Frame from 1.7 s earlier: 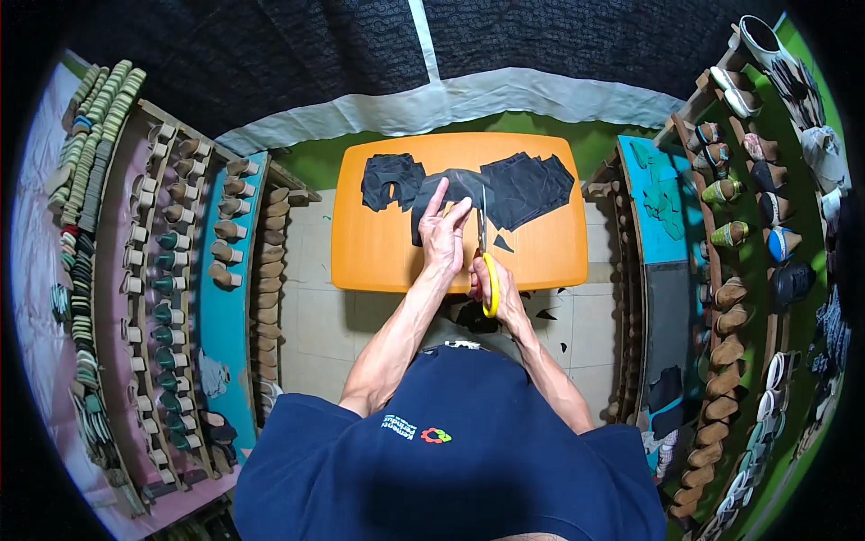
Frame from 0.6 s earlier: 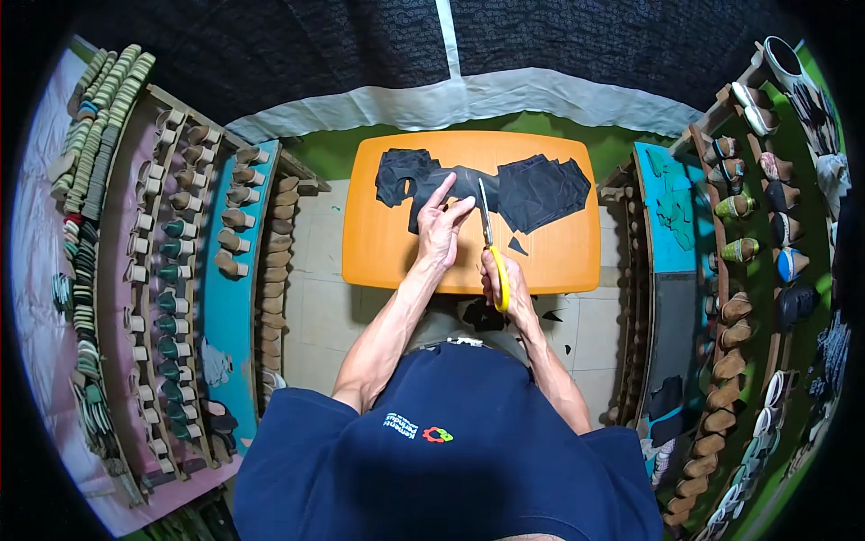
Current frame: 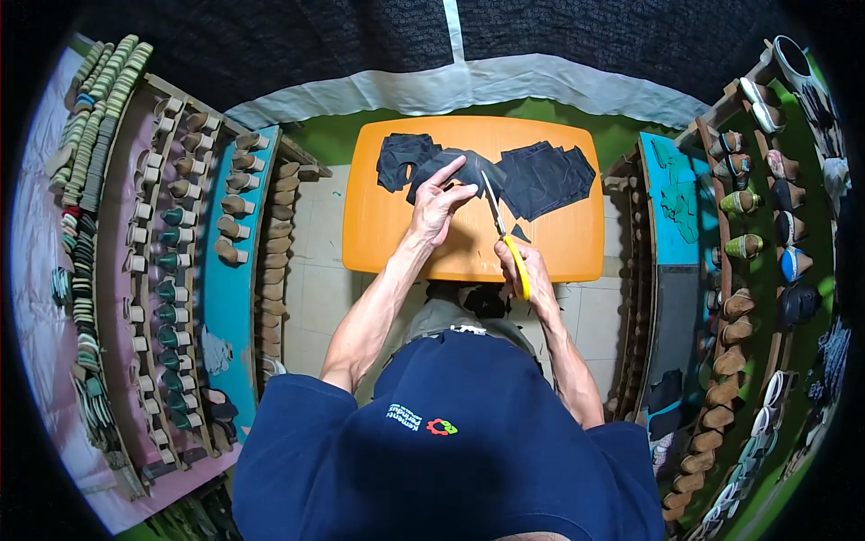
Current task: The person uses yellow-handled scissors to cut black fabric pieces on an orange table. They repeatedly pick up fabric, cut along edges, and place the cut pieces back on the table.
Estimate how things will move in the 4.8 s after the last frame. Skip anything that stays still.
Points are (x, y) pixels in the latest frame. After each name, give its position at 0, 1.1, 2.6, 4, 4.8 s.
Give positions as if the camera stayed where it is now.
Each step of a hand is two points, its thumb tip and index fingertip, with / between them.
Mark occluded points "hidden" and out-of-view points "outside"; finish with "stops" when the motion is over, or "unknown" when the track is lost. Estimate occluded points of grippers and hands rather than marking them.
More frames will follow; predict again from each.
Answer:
yellow-handled scissors: (504, 239) (510, 232) (506, 258) (516, 256) (529, 243)
black fabric piece: (459, 173) (459, 184) (462, 199) (483, 218) (477, 226)
left hand: (470, 189)/(465, 160) (488, 196)/(482, 172) (487, 214)/(484, 185) (506, 235)/(500, 197) (492, 224)/(491, 206)
right hand: (495, 243)/(505, 267) (508, 233)/(506, 260) (494, 266)/(503, 281) (502, 262)/(511, 281) (491, 255)/(509, 255)

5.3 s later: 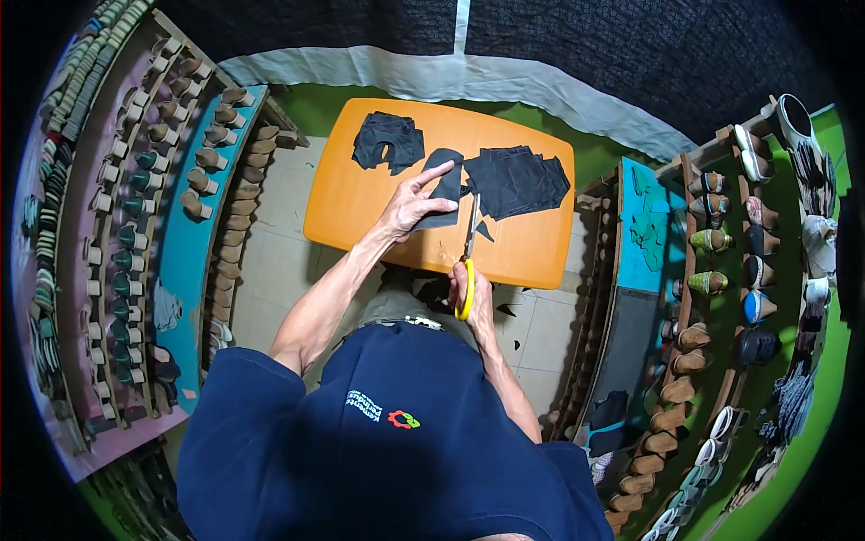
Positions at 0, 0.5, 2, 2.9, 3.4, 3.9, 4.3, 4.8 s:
black fabric piece: (441, 188) (436, 198) (435, 223) (443, 224) (443, 227) (444, 224) (438, 222) (421, 194)
left hand: (451, 202)/(454, 171) (446, 199)/(448, 174) (431, 237)/(442, 226) (439, 225)/(446, 214) (441, 231)/(449, 216) (442, 227)/(452, 208) (437, 224)/(449, 205) (418, 190)/(417, 186)
right hand: (457, 262)/(454, 280) (457, 269)/(455, 288) (450, 278)/(451, 297) (459, 275)/(451, 293) (465, 268)/(449, 289) (462, 265)/(454, 289) (462, 265)/(463, 290) (471, 260)/(476, 289)

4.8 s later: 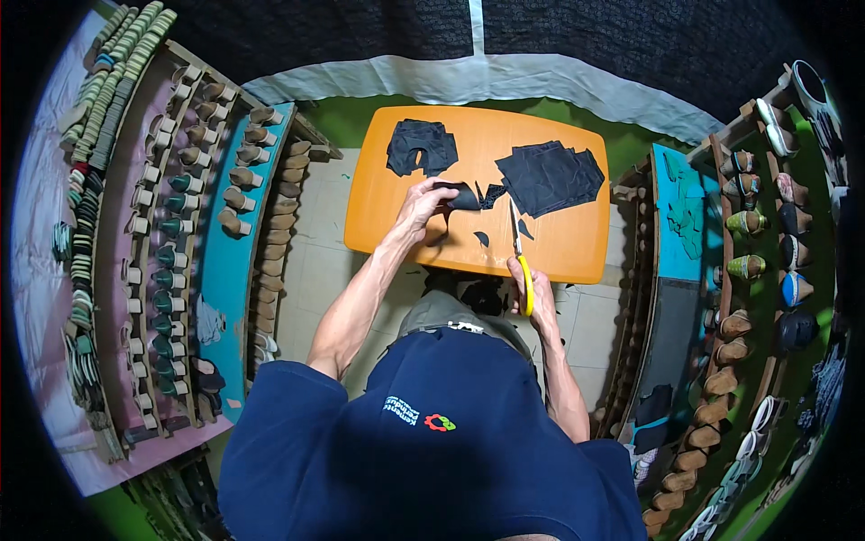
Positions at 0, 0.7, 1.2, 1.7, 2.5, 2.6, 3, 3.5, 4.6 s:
yellow-handled scissors: (520, 257) (506, 268) stops
black fabric piece: (457, 197) (470, 198) (477, 193) (474, 194) (474, 203) (474, 204) (475, 204) (470, 213) (477, 212)
left hand: (454, 194)/(453, 189) (474, 213)/(475, 184) (486, 214)/(481, 178) (482, 210)/(479, 180) (478, 220)/(486, 186) (479, 221)/(487, 188) (481, 220)/(487, 187) (468, 216)/(481, 188) (475, 213)/(486, 183)
right hand: (511, 259)/(518, 287) (498, 271)/(497, 292) (486, 271)/(497, 290) (487, 272)/(499, 292) (493, 276)/(497, 297) (493, 275)/(497, 295) (494, 274)/(500, 294) (494, 281)/(506, 301) (497, 273)/(506, 296)

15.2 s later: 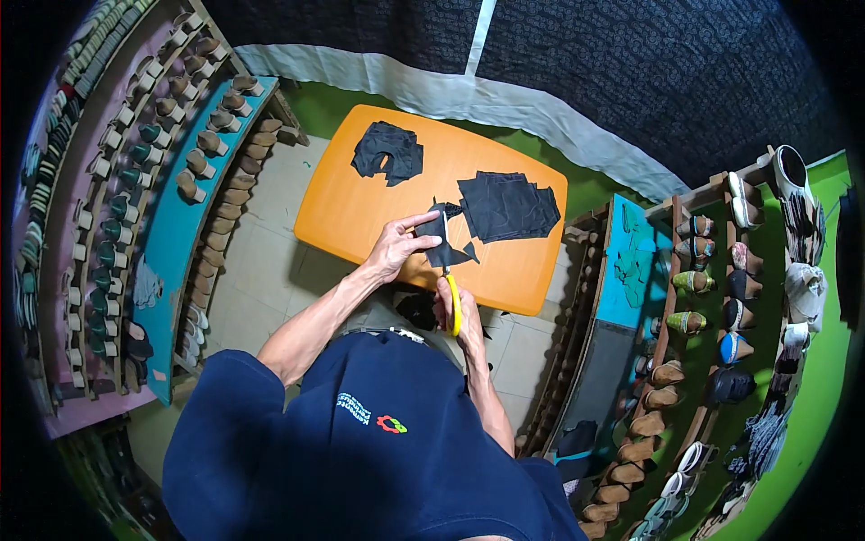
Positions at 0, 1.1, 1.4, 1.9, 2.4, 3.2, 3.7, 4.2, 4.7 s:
yellow-handled scissors: (447, 276) (451, 276) (450, 276) (434, 292) (448, 280) (452, 286) (443, 243) (426, 200) (463, 179)
black fabric piece: (435, 238) (437, 247) (436, 247) (386, 212) (413, 216) (387, 220) (408, 261) (377, 215) (385, 141)
left hand: (437, 243)/(440, 216) (441, 255)/(442, 221) (441, 254)/(442, 220) (374, 212)/(371, 204) (419, 215)/(418, 197) (396, 237)/(392, 198) (403, 279)/(403, 241) (362, 208)/(363, 212) (394, 161)/(396, 148)
right hand: (438, 279)/(439, 303) (438, 278)/(440, 301) (436, 278)/(443, 303) (421, 301)/(440, 320) (437, 286)/(435, 301) (440, 289)/(438, 307) (417, 264)/(432, 258) (403, 219)/(419, 214) (450, 186)/(462, 196)

